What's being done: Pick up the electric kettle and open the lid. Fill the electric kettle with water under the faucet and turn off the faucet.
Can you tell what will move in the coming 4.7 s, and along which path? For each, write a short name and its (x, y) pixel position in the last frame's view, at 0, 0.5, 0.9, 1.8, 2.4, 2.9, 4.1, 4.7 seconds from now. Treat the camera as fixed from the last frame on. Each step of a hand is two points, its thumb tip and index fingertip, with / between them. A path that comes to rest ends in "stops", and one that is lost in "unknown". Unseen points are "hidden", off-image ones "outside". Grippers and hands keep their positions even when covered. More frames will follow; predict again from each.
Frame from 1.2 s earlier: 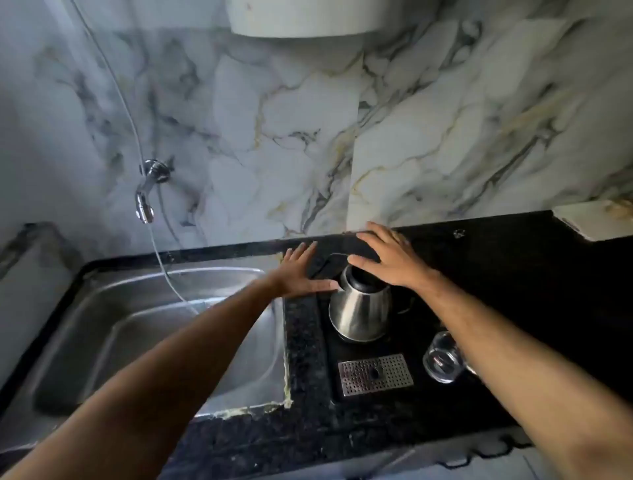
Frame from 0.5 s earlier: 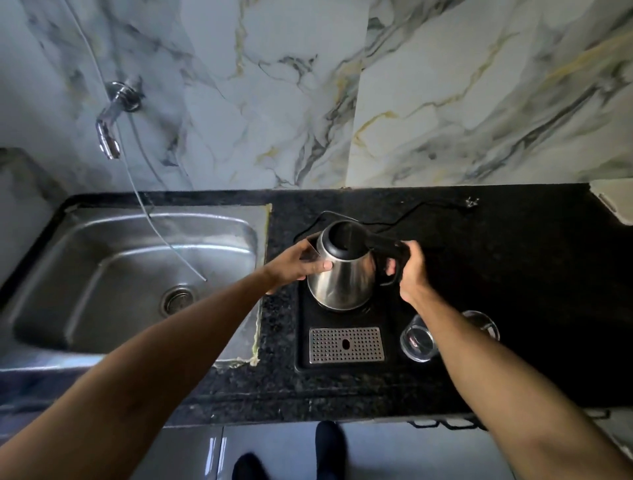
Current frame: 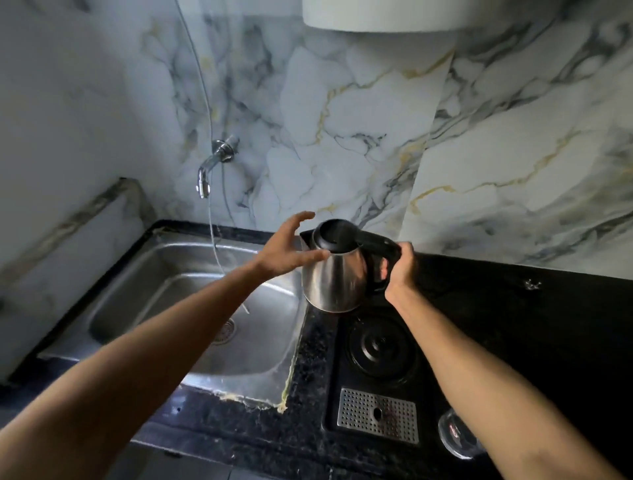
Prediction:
stainless steel electric kettle: (336, 268) (235, 250) (213, 245) (208, 234) stops
left hand: (328, 257)/(314, 219) (241, 237)/(234, 210) (217, 179)/(215, 165) (211, 187)/(203, 177) (174, 152)/(201, 183) (160, 144)/(200, 175) (167, 148)/(201, 176) (206, 190)/(204, 183)
right hand: (398, 243)/(388, 257) (286, 229)/(275, 236) (259, 227)/(253, 231) (250, 222)/(243, 229) (250, 220)/(241, 225) stops

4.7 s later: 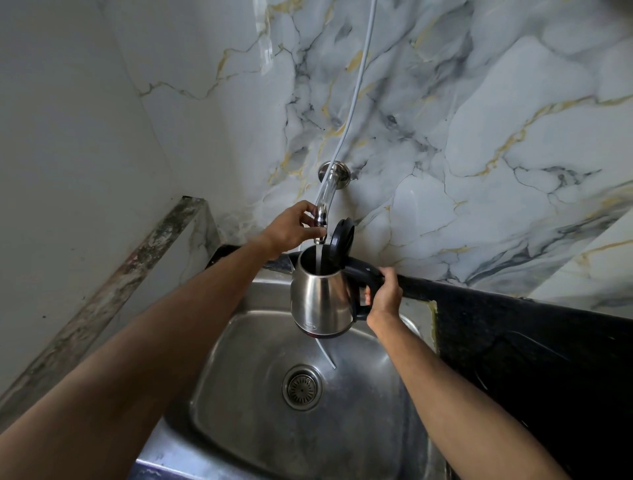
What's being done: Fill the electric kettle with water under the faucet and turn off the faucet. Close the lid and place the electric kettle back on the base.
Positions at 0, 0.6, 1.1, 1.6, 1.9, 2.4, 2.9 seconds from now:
stainless steel electric kettle: (323, 294) (331, 302) (394, 339) (519, 399) (582, 420) (621, 441) (632, 479)
left hand: (325, 234)/(319, 222) (335, 216)/(316, 202) (377, 293)/(381, 277) (494, 349)/(514, 341) (574, 371)/(592, 362) (602, 360)/(610, 399) (605, 397)/(602, 425)
right hand: (377, 270)/(369, 277) (385, 278)/(377, 286) (458, 307)/(448, 314) (608, 357)/(592, 369) outside outside outside

